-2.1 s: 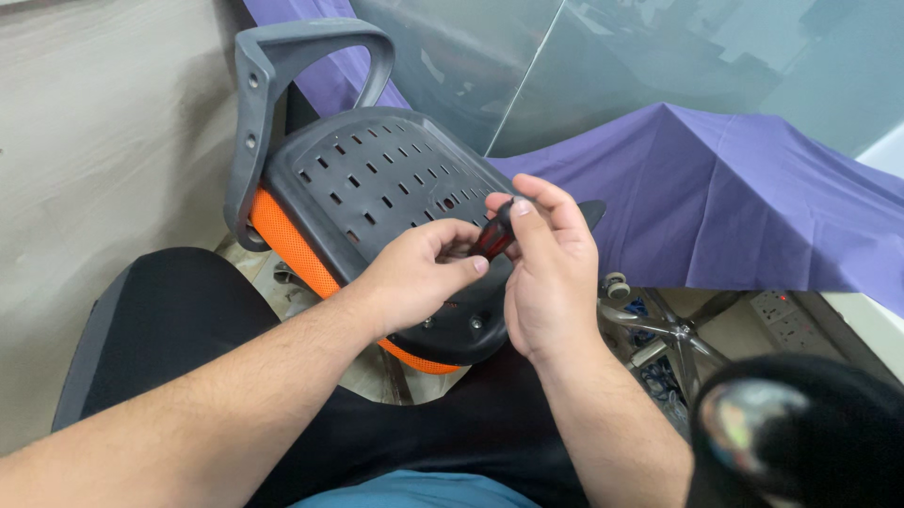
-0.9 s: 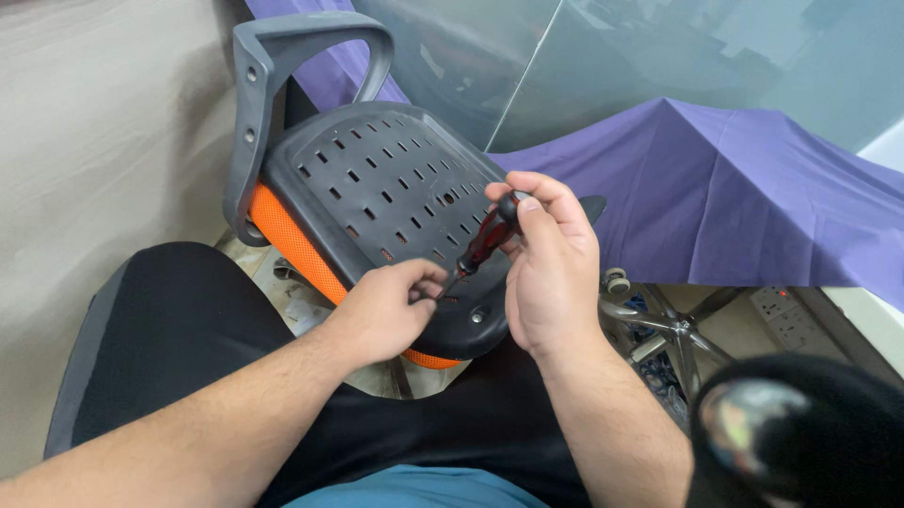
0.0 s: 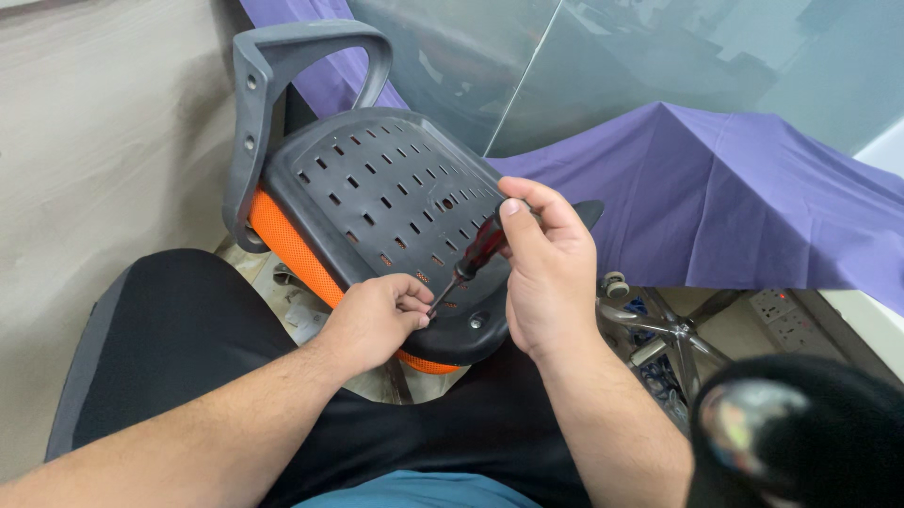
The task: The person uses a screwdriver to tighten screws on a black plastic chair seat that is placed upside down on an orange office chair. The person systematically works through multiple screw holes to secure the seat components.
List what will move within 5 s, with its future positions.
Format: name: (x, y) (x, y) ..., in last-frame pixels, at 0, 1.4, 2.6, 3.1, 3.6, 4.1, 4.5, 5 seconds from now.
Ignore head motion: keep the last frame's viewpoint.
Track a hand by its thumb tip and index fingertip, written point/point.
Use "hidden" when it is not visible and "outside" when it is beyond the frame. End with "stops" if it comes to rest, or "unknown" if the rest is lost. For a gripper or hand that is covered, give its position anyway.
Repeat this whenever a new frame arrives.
left hand: (422, 319)/(429, 301) (426, 320)/(434, 295) (421, 322)/(422, 299) (425, 322)/(431, 296) (431, 322)/(437, 298) (428, 315)/(437, 291) (436, 310)/(446, 286) (480, 269)/(471, 245)
right hand: (510, 201)/(501, 182) (513, 199)/(506, 175) (519, 203)/(507, 178) (529, 217)/(517, 188) (526, 212)/(521, 186) (528, 218)/(525, 181) (509, 205)/(495, 173) (495, 188)/(483, 165)

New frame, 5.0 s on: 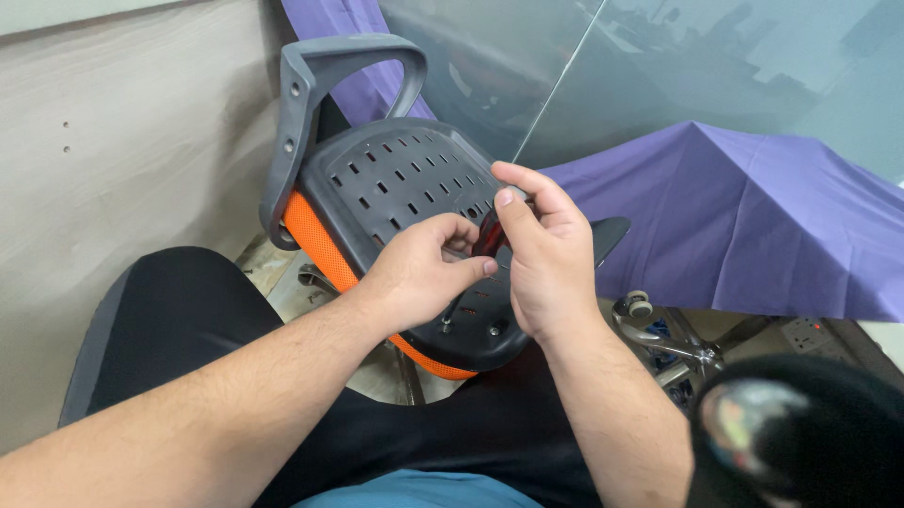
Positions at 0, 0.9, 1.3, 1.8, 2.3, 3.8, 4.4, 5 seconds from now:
left hand: (488, 271)/(481, 247) (430, 319)/(440, 301) (431, 320)/(432, 300) (431, 322)/(442, 300) (428, 327)/(429, 301) (433, 323)/(442, 303) (431, 322)/(436, 298) (430, 327)/(429, 303)
right hand: (506, 191)/(495, 167) (530, 205)/(517, 185) (528, 203)/(517, 176) (517, 200)/(514, 170) (521, 206)/(509, 178) (526, 199)/(515, 173) (519, 201)/(516, 169) (529, 212)/(518, 179)

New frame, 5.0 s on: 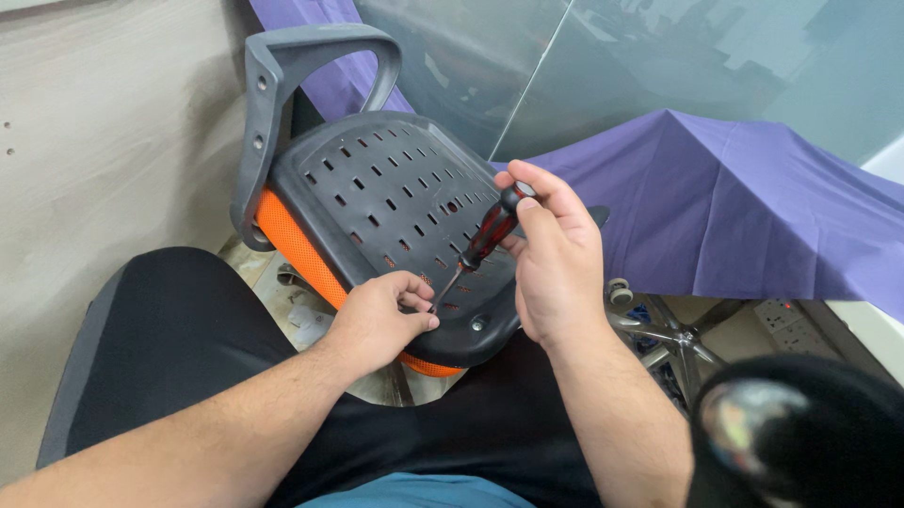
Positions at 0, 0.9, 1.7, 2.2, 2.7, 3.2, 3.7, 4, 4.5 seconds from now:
right hand: (526, 205)/(515, 172) (529, 203)/(525, 166) (523, 193)/(516, 162) (515, 192)/(513, 158) (525, 210)/(517, 171) (509, 200)/(510, 168) (529, 201)/(522, 166) (513, 199)/(515, 154) (506, 201)/(509, 156)

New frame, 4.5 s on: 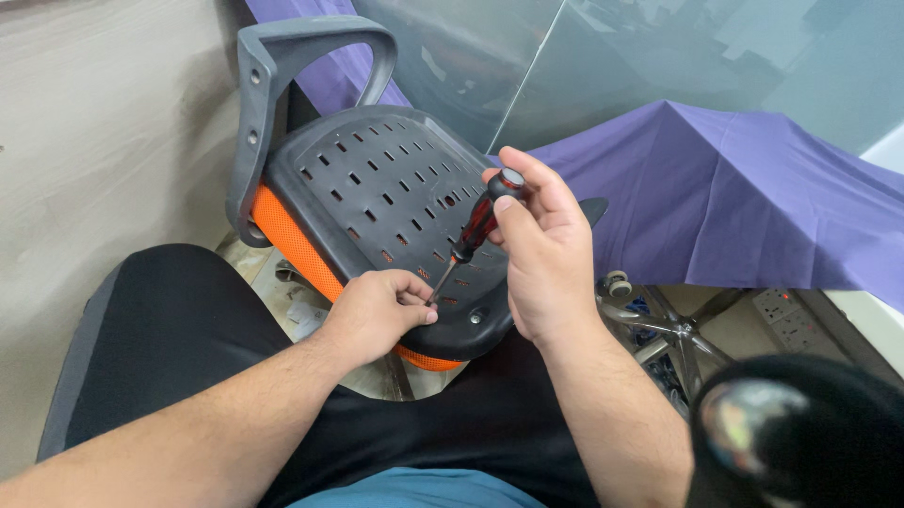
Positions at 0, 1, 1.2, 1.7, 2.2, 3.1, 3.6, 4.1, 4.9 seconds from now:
left hand: (429, 318)/(430, 304) (434, 316)/(439, 304) (431, 313)/(435, 302) (430, 313)/(428, 297) (431, 314)/(433, 293) (428, 322)/(437, 303) (431, 319)/(438, 301) (435, 314)/(446, 294) (435, 320)/(424, 304)
right hand: (500, 200)/(503, 155) (495, 200)/(506, 159) (509, 204)/(509, 161) (508, 194)/(518, 157) (506, 203)/(520, 155) (495, 211)/(506, 161) (507, 203)/(513, 160) (499, 205)/(515, 162) (486, 214)/(508, 154)

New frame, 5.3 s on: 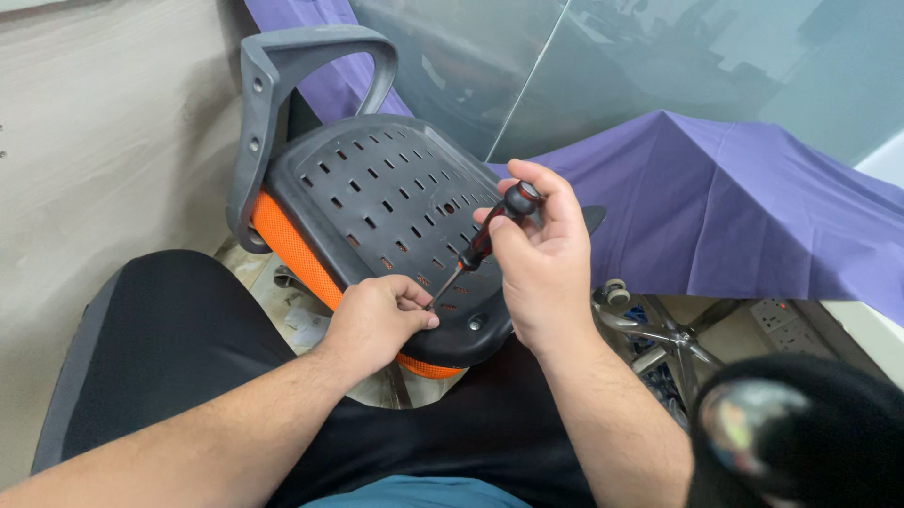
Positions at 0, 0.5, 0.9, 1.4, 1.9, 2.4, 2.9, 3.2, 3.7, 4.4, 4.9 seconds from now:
red and black screwdriver: (479, 247) (490, 245) (487, 244) (482, 244) (500, 240) (497, 245) (480, 238) (475, 233) (474, 232) (474, 231) (499, 234)
silver screw: (428, 309) (432, 303) (431, 305) (415, 301) (434, 311) (431, 307) (429, 305) (435, 302) (428, 305) (427, 303) (414, 289)
left hand: (431, 323)/(427, 308) (445, 314)/(430, 307) (436, 318)/(435, 309) (445, 317)/(424, 312) (438, 319)/(432, 312) (440, 322)/(429, 315) (437, 315)/(441, 305) (439, 320)/(428, 311) (435, 316)/(440, 299) (429, 317)/(424, 298) (425, 301)/(421, 285)
right hand: (498, 222)/(512, 166) (511, 215)/(543, 158) (507, 215)/(533, 162) (512, 222)/(526, 165) (531, 204)/(552, 156) (525, 213)/(548, 168) (503, 218)/(511, 160) (501, 199)/(505, 151) (491, 188)/(497, 154) (498, 203)/(502, 153) (513, 194)/(528, 152)

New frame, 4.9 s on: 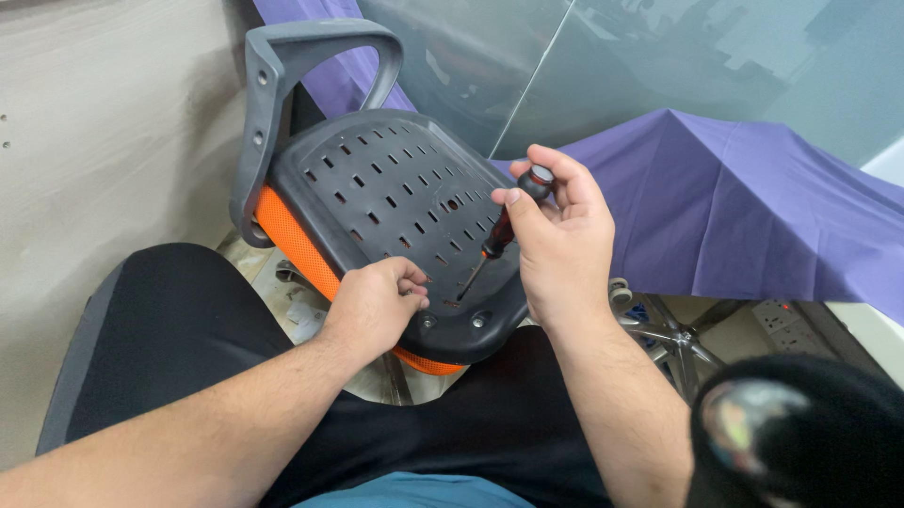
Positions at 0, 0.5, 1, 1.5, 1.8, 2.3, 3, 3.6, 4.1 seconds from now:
red and black screwdriver: (500, 233) (520, 245) (532, 239) (535, 239) (539, 242) (543, 244) (550, 242) (526, 236) (510, 235)
black and orange chair seat with armrests: (398, 213) (403, 209) (400, 210) (402, 212) (408, 213) (413, 212) (417, 212) (409, 215) (405, 215)
silver screw: (415, 289) (401, 273) stops
left hand: (425, 301)/(420, 284) (462, 323)/(456, 312) (473, 316)/(453, 323) (473, 324)/(465, 317) (473, 323)/(471, 319) (476, 323)/(474, 319) (498, 357)/(478, 310) (474, 340)/(461, 306) (468, 306)/(459, 305)
right hand: (513, 193)/(528, 151) (544, 206)/(562, 171) (568, 199)/(586, 165) (571, 192)/(581, 156) (567, 194)/(578, 152) (563, 199)/(574, 153) (576, 195)/(590, 151) (551, 193)/(565, 145) (520, 223)/(544, 146)

